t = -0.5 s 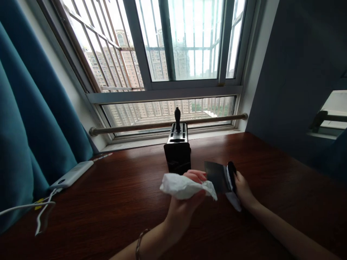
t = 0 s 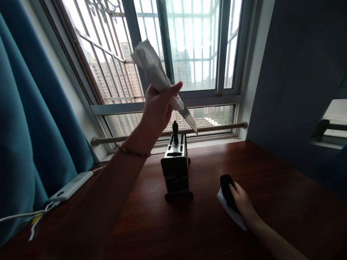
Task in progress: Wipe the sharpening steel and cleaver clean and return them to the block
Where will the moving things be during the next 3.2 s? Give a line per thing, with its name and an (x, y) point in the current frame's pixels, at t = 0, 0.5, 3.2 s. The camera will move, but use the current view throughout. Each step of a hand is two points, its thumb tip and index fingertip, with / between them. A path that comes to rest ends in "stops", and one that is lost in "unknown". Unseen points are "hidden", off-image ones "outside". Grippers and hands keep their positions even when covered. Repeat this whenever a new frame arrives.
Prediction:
small knife with white tissue-wrapped handle: (164, 83) (172, 82) (183, 128)
left hand: (182, 88)/(171, 87) (184, 94)/(176, 89) (207, 205)/(202, 190)

